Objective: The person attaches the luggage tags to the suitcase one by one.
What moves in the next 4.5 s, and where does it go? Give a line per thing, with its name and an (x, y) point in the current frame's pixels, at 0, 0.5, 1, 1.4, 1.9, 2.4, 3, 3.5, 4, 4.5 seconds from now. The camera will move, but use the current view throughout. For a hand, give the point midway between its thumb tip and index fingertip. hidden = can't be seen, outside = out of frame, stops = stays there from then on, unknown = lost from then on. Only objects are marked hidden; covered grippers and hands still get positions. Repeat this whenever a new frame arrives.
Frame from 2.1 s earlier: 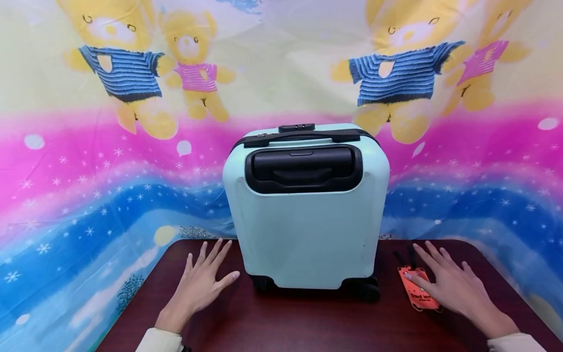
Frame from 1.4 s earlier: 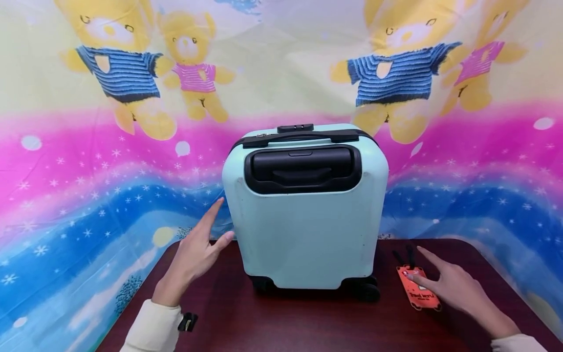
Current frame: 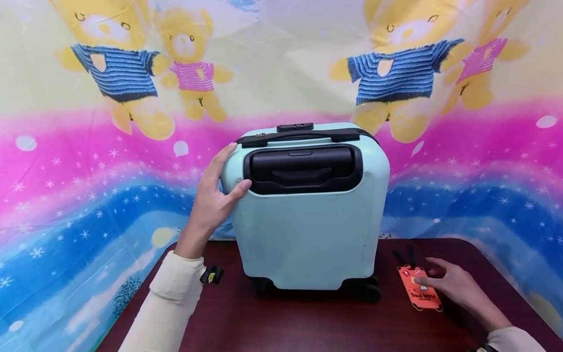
orange luggage tag with black strap: (420, 288) (420, 288) (419, 288) (417, 286) (418, 285) (421, 287) (424, 285) (432, 275) (443, 263) (459, 238)
right hand: (425, 269) (421, 272) (419, 273) (419, 274) (420, 281) (424, 280) (427, 276) unknown

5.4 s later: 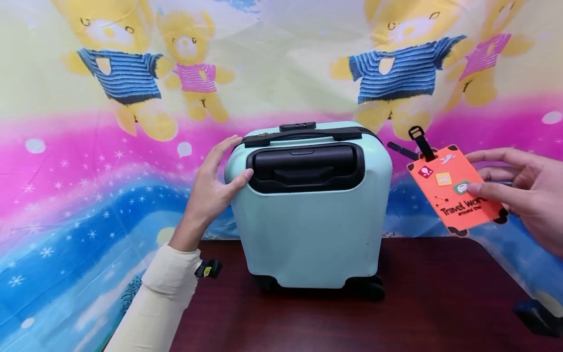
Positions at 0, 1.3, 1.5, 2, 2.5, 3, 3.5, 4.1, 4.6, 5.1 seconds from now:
orange luggage tag with black strap: (456, 189) (362, 171) (359, 169) (359, 174) (355, 167) (348, 163) (340, 159) (330, 155) stops
left hand: (249, 154) (279, 118) (282, 117) (295, 117) (301, 119) (304, 118) (301, 120) (297, 125) stops
right hand: (472, 172) (374, 154) (369, 152) (367, 153) (363, 147) (356, 142) (348, 138) (338, 136) stops

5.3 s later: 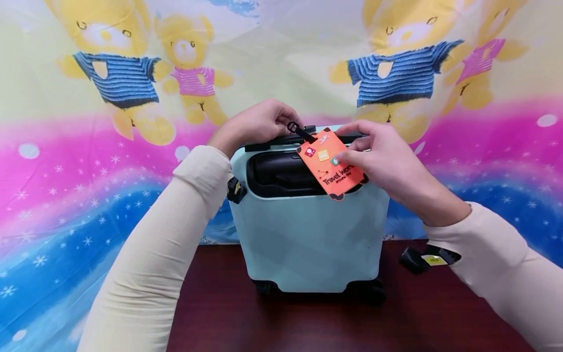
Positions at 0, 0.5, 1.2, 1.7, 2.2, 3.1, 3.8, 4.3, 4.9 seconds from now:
right hand: (337, 143) (337, 142) (335, 137) (334, 142) (336, 147) (334, 146) (331, 135) (317, 131) (313, 130)

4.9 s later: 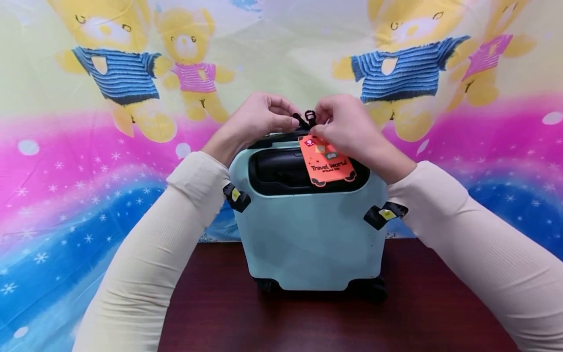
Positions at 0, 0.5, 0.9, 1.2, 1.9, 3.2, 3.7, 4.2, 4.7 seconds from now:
left hand: (303, 121) (306, 119) (309, 117) (312, 116) (315, 112) stops
right hand: (316, 128) (315, 128) (314, 126) (314, 124) (318, 118) (321, 113) stops

